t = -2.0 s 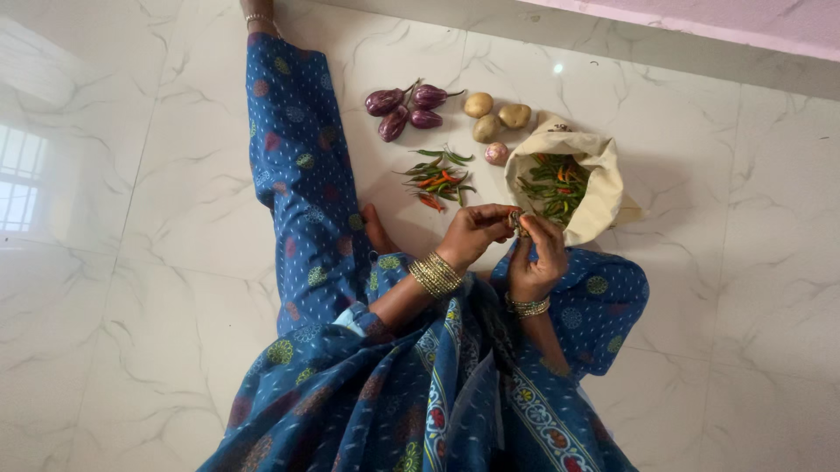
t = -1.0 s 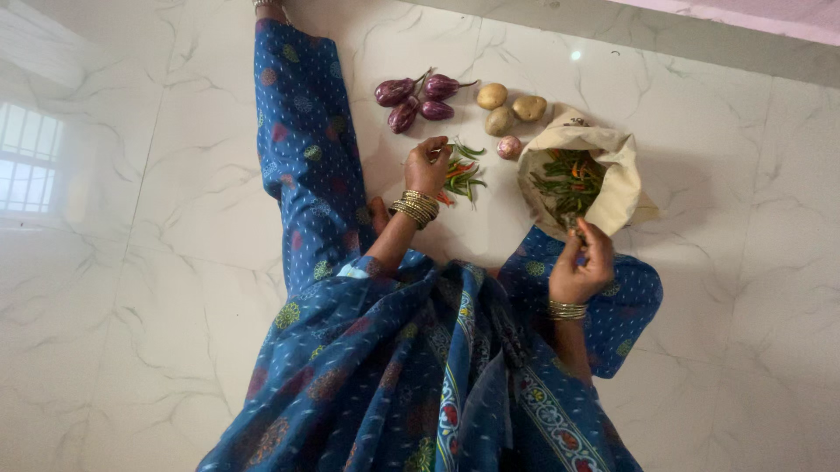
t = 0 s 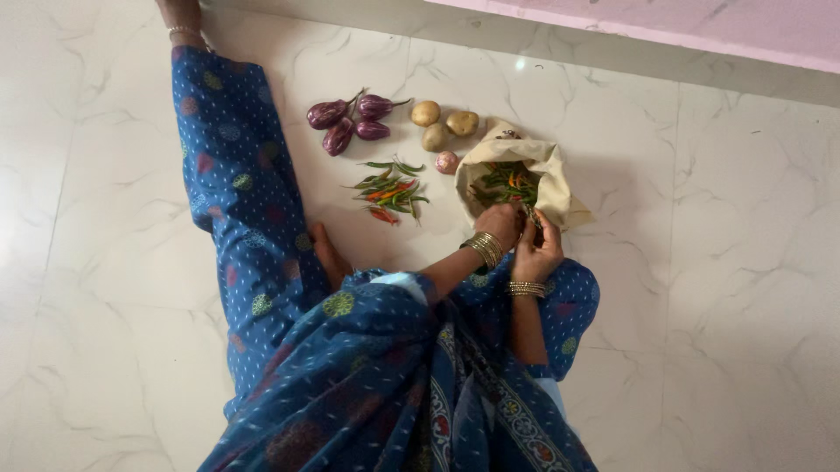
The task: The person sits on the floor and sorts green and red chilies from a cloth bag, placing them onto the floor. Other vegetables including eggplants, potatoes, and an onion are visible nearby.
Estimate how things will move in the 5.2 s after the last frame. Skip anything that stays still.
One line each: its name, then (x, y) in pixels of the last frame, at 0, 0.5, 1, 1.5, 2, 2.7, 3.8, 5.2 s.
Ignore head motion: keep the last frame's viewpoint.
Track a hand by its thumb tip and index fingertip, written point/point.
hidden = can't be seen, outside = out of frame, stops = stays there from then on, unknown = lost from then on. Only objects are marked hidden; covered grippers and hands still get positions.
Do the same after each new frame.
bunch of chili stems: (533, 216) (495, 222) (483, 224) (495, 225) stops
handful of green and red chilies: (514, 208) (482, 216) (473, 217) stops
left hand: (523, 221)/(517, 210) (483, 221)/(487, 212) (477, 227)/(483, 213) (483, 219)/(485, 208) (480, 223)/(482, 214) (486, 227)/(488, 216) (481, 220)/(488, 210) (482, 225)/(487, 208)
right hand: (531, 217)/(538, 207) (501, 225)/(501, 212) (493, 229)/(492, 216) (494, 224)/(499, 213) stops

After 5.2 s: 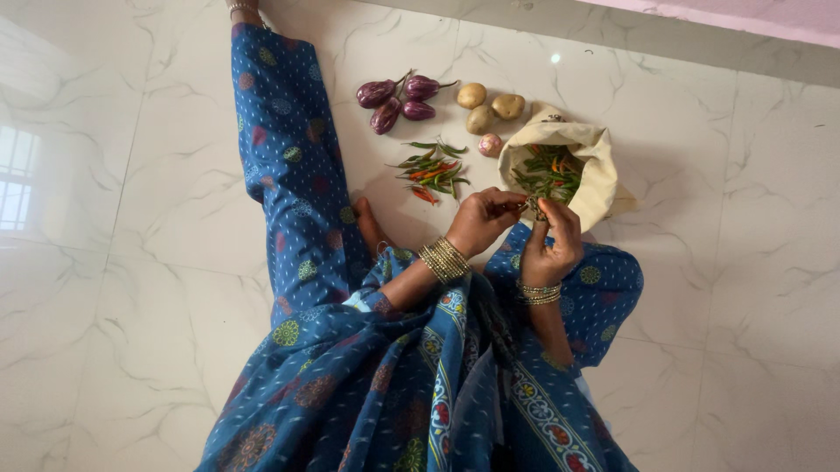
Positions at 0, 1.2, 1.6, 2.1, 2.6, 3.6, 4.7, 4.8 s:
bunch of chili stems: (537, 208) (521, 212) (532, 212) (524, 220) (602, 215) (535, 216) stops
handful of green and red chilies: (513, 207) (505, 207) (512, 211) (441, 167) hidden hidden hidden hidden
left hand: (520, 214)/(526, 197) (516, 210)/(523, 197) (515, 212)/(521, 205) (443, 167)/(437, 157) (524, 193)/(527, 185) (527, 207)/(532, 199) (515, 216)/(526, 202) (516, 216)/(525, 205)
right hand: (541, 212)/(545, 199) (533, 216)/(533, 201) (538, 214)/(540, 201) (529, 222)/(533, 210) (594, 215)/(603, 207) (540, 219)/(544, 205) stops

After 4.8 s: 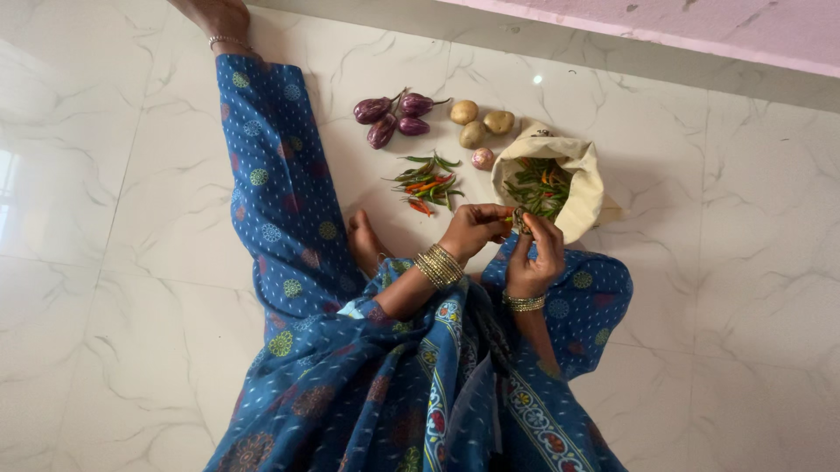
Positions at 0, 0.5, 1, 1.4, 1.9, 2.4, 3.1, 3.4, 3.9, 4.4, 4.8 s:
bunch of chili stems: (520, 220) (519, 222) (526, 221) (516, 220) (525, 221) (515, 222) (520, 218) (537, 225) (558, 216) (564, 211) (540, 216)
handful of green and red chilies: (503, 219) (502, 220) (507, 221) (500, 216) (506, 221) (499, 214) (499, 218) (437, 184) hidden hidden hidden
handful of green and red chilies: hidden hidden hidden hidden hidden hidden hidden hidden hidden (535, 212) (507, 190)
left hand: (506, 224)/(514, 214) (509, 221)/(513, 216) (510, 226)/(516, 215) (509, 223)/(512, 211) (512, 226)/(519, 213) (507, 216)/(516, 204) (505, 223)/(512, 214) (449, 194)/(449, 186) (522, 221)/(524, 216) (539, 229)/(540, 219) (513, 197)/(514, 193)
right hand: (527, 226)/(529, 213) (528, 226)/(529, 213) (531, 223)/(535, 211) (527, 227)/(527, 213) (531, 225)/(533, 212) (525, 229)/(524, 215) (525, 221)/(528, 210) (538, 228)/(543, 217) (553, 215)/(561, 208) (561, 214)/(569, 205) (538, 220)/(545, 209)

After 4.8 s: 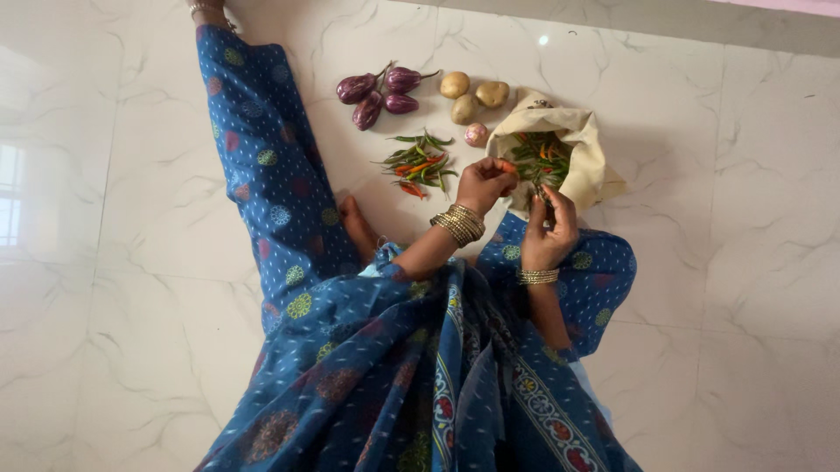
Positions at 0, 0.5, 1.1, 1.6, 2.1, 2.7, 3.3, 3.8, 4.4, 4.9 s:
bunch of chili stems: (541, 194) (532, 192) (522, 196) (535, 193) (519, 196) (528, 192) (511, 194) (526, 193) (529, 193) (585, 194)
handful of green and red chilies: (507, 168) (508, 193) (500, 192) (509, 199) (497, 193) (502, 197) (495, 189) (508, 198) (507, 194) (421, 164)
left hand: (513, 175)/(513, 171) (507, 199)/(512, 188) (508, 199)/(512, 189) (509, 200)/(515, 190) (509, 200)/(510, 184) (511, 203)/(513, 187) (505, 194)/(513, 176) (513, 201)/(520, 184) (508, 203)/(513, 187) (432, 164)/(426, 153)
right hand: (539, 199)/(545, 186) (535, 195)/(539, 180) (533, 199)/(532, 184) (539, 195)/(543, 180) (530, 198)/(529, 183) (535, 193)/(536, 179) (524, 198)/(521, 183) (534, 194)/(535, 181) (536, 194)/(535, 179) (586, 201)/(593, 188)

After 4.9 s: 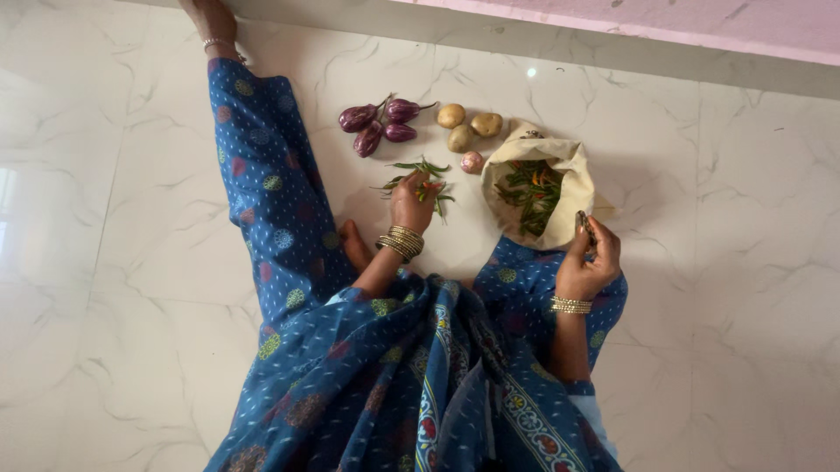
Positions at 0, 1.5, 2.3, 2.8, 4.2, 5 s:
bunch of chili stems: (584, 223) (542, 214) (514, 227) (519, 219) (518, 223) (530, 224)
handful of green and red chilies: hidden (524, 211) (494, 209) (497, 214) (500, 222) (507, 224)
left hand: (436, 189)/(430, 178) (533, 222)/(533, 216) (499, 207)/(500, 204) (504, 222)/(510, 209) (511, 230)/(515, 213) (511, 230)/(514, 221)
right hand: (584, 229)/(591, 217) (545, 218)/(549, 205) (519, 233)/(522, 221) (524, 222)/(529, 210) (526, 225)/(530, 212) (533, 226)/(536, 215)

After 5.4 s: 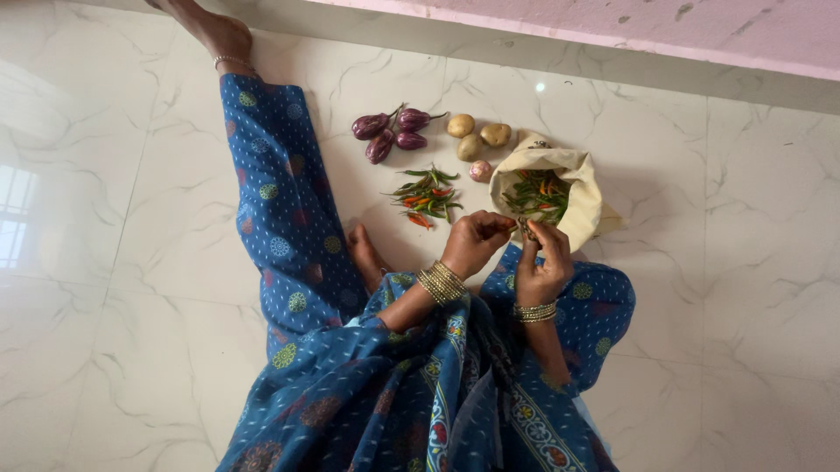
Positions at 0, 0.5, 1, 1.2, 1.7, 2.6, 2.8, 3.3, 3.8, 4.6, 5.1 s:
bunch of chili stems: (525, 228) (516, 233) (528, 228) (518, 232) (531, 232) (531, 234) (558, 231) (559, 229) (557, 229) (518, 231) (523, 229)
handful of green and red chilies: (503, 228) (499, 230) (507, 231) (500, 231) (504, 220) (430, 195) (417, 187) hidden hidden hidden hidden
handful of green chilies: hidden hidden hidden hidden hidden hidden hidden hidden (531, 229) (500, 228) (502, 227)
left hand: (506, 233)/(509, 224) (506, 235)/(512, 221) (510, 238)/(513, 228) (509, 238)/(512, 227) (503, 229)/(508, 214) (435, 204)/(435, 194) (423, 186)/(419, 178) (530, 246)/(536, 236) (543, 240)/(539, 230) (504, 235)/(509, 223) (507, 233)/(513, 218)
right hand: (529, 232)/(534, 220) (524, 233)/(527, 220) (532, 230)/(535, 218) (528, 232)/(529, 219) (532, 232)/(537, 222) (532, 238)/(536, 225) (560, 235)/(568, 227) (555, 232)/(565, 223) (556, 230)/(565, 222) (524, 234)/(527, 221) (528, 230)/(531, 216)

